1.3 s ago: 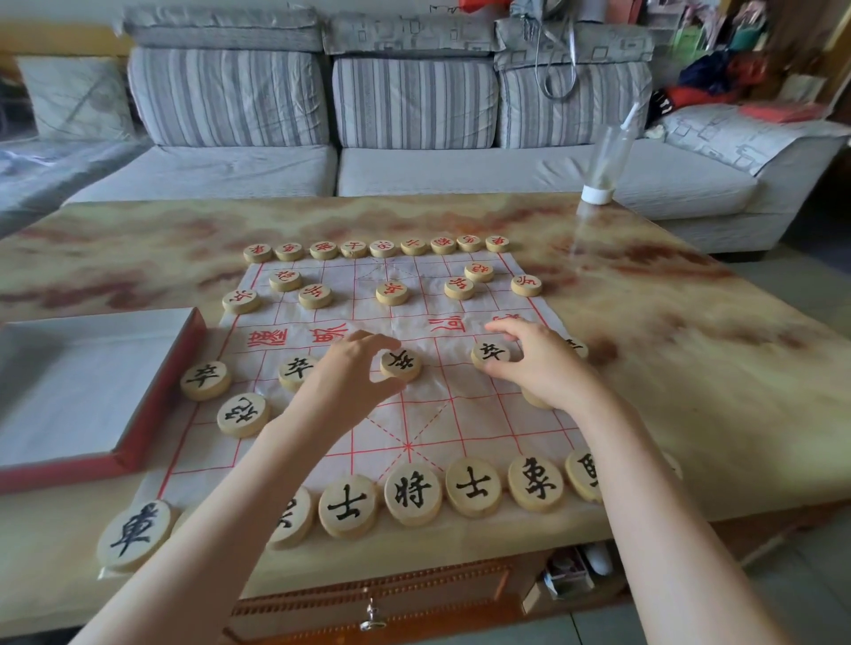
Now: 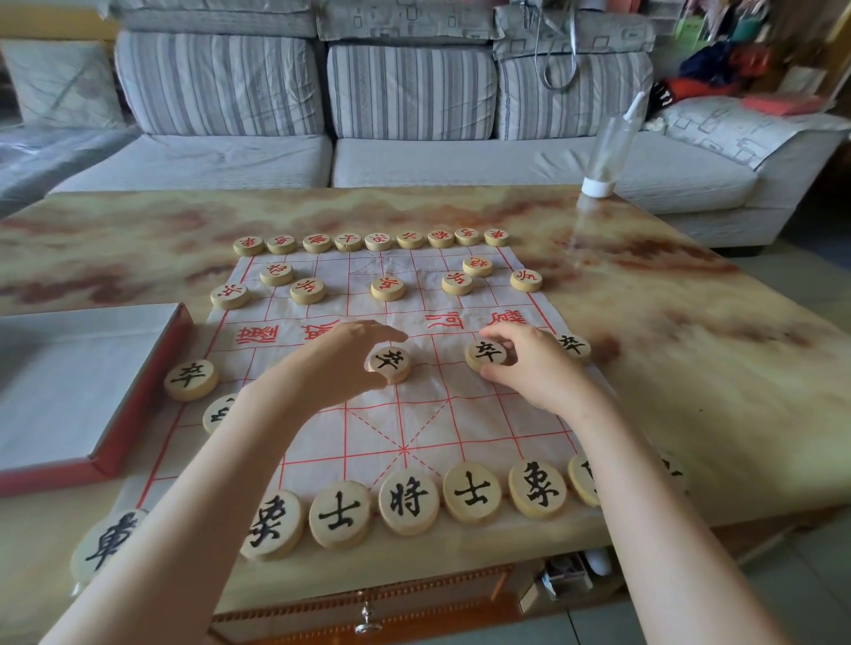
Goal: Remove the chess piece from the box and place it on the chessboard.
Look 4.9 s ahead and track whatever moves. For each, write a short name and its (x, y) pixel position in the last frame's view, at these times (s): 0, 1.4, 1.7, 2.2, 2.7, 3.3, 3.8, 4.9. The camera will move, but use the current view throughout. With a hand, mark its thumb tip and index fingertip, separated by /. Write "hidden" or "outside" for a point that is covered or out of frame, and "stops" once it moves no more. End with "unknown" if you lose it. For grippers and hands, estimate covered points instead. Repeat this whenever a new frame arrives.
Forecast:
left hand: (387, 377)/(407, 329) (402, 377)/(400, 339) (402, 376)/(402, 338) (374, 367)/(372, 332) (220, 396)/(228, 364) (247, 417)/(228, 382) (253, 423)/(251, 386) (242, 427)/(244, 388)
right hand: (481, 363)/(479, 323) (481, 366)/(477, 322) (483, 367)/(477, 323) (448, 351)/(445, 317) (313, 363)/(309, 321) (281, 379)/(276, 337) (279, 381)/(281, 346) (278, 385)/(285, 337)

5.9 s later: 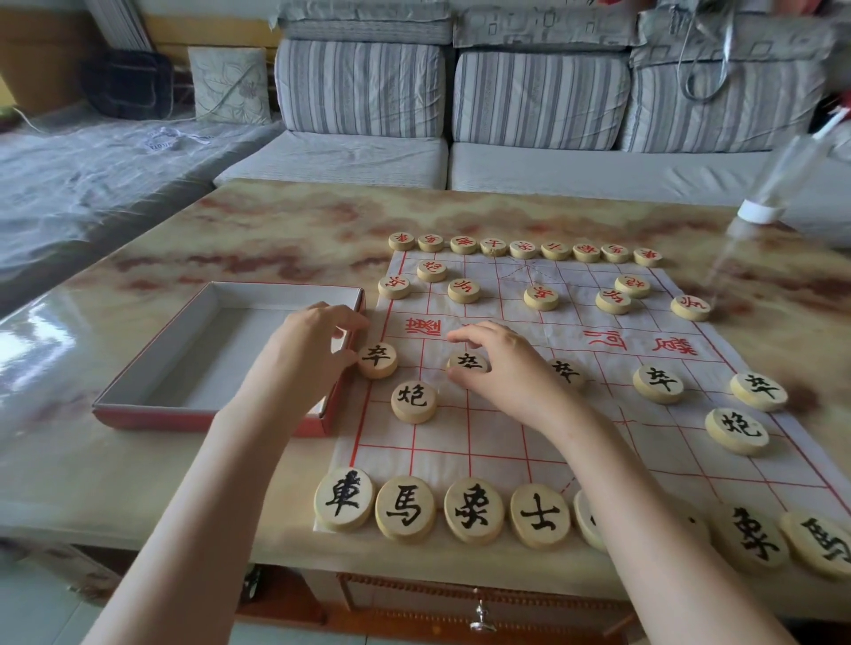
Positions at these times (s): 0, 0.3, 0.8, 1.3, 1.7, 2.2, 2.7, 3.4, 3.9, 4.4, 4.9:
left hand: (351, 350)/(366, 324) (391, 361)/(388, 322) (393, 367)/(388, 325) (395, 363)/(386, 316) (392, 357)/(394, 318) (386, 346)/(392, 318) (389, 287)/(401, 263) (405, 289)/(404, 268) (407, 297)/(397, 274) (406, 298)/(395, 269) (483, 291)/(490, 264)
right hand: (443, 360)/(442, 323) (444, 359)/(441, 319) (451, 372)/(452, 332) (445, 366)/(448, 327) (401, 413)/(394, 366) (398, 403)/(399, 359) (479, 306)/(469, 274) (460, 294)/(458, 271) (453, 298)/(464, 276) (453, 300)/(464, 278) (553, 280)/(553, 260)

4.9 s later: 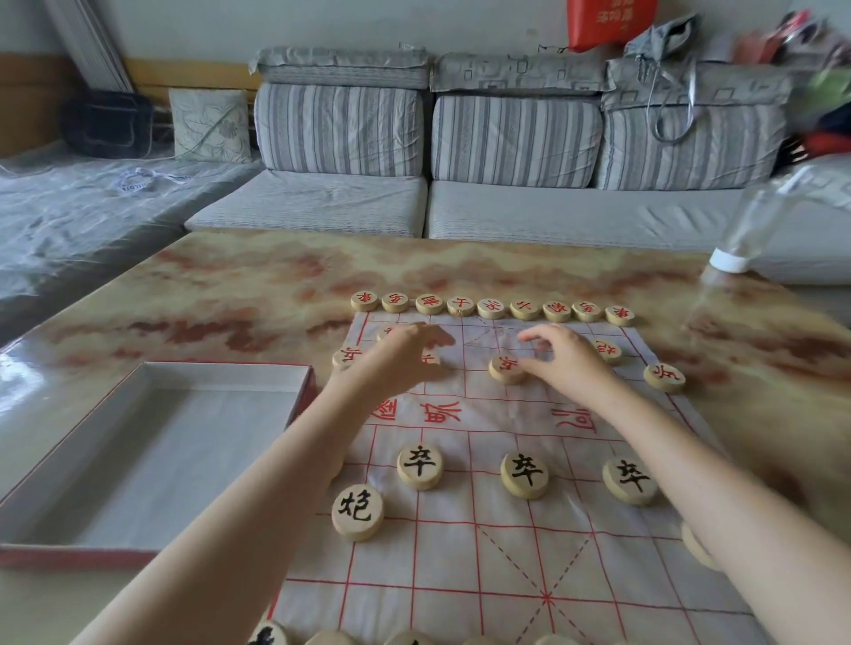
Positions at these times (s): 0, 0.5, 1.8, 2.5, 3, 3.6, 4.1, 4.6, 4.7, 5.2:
left hand: (443, 368)/(451, 336) (504, 378)/(505, 338) (509, 379)/(501, 351) (518, 359)/(504, 330) (586, 356)/(588, 328) (608, 359)/(600, 333) (612, 361)/(595, 337) (614, 364)/(595, 337) (617, 363)/(595, 336) (610, 341)/(596, 326)
right hand: (517, 356)/(517, 332) (581, 379)/(572, 345) (571, 375)/(573, 351) (587, 370)/(588, 342) (662, 383)/(657, 350) (649, 383)/(654, 359) (644, 383)/(655, 367) (645, 386)/(656, 363) (644, 387)/(657, 361) (636, 372)/(648, 346)

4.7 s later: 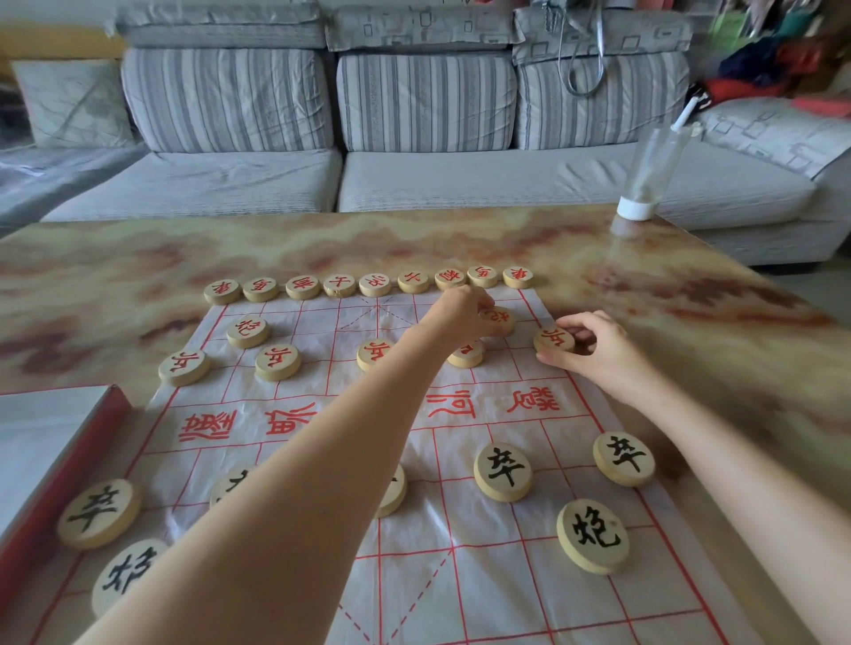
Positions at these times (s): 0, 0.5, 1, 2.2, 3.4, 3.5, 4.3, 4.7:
red cannon piece (炮): (247, 331) (247, 331) (247, 331) (238, 333) (236, 335) stops
left hand: (508, 331)/(489, 304) (495, 308)/(483, 292) (275, 294)/(285, 284) (222, 300)/(205, 274) (230, 298)/(219, 281) (231, 299)/(219, 282) (225, 284)/(208, 268) (262, 288)/(252, 263)
right hand: (535, 355)/(551, 324) (520, 340)/(537, 308) (372, 315)/(367, 292) (220, 341)/(242, 313) (228, 346)/(246, 313) (227, 347)/(245, 314) (238, 319)/(254, 294) (278, 290)/(305, 264)

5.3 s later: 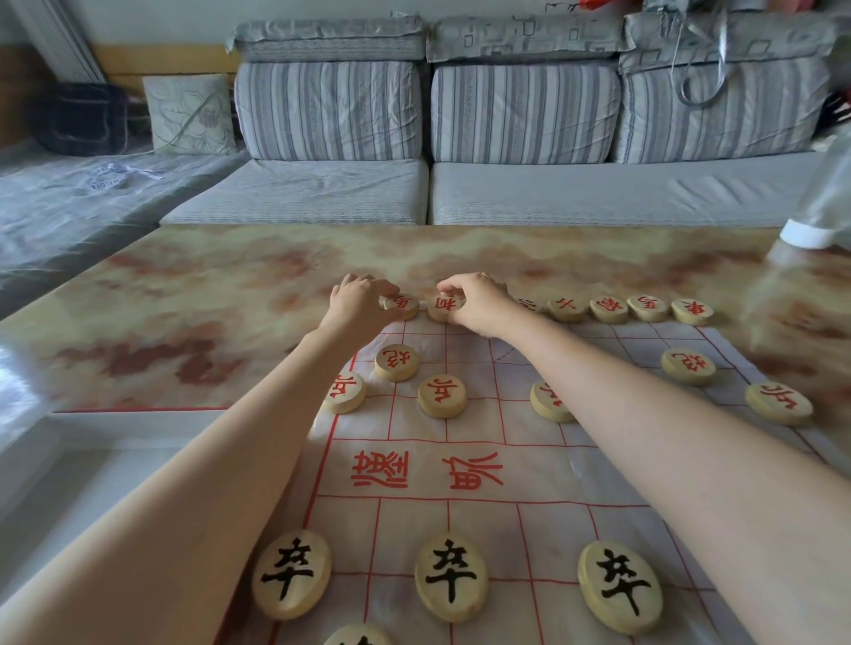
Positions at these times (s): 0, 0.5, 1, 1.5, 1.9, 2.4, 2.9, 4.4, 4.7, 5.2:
left hand: (413, 304)/(397, 287) (425, 297)/(418, 274) (492, 310)/(482, 281) (498, 312)/(481, 288) (498, 311)/(483, 285) (500, 311)/(484, 289) (533, 306)/(526, 275) (586, 312)/(567, 291) (587, 309)/(570, 281) (651, 312)/(641, 277)
right hand: (454, 309)/(438, 283) (497, 299)/(486, 268) (522, 315)/(517, 283) (517, 304)/(515, 291) (513, 309)/(519, 298) (511, 309)/(520, 301) (605, 299)/(597, 275) (588, 313)/(592, 297) (608, 304)/(614, 277) (675, 321)/(687, 283)

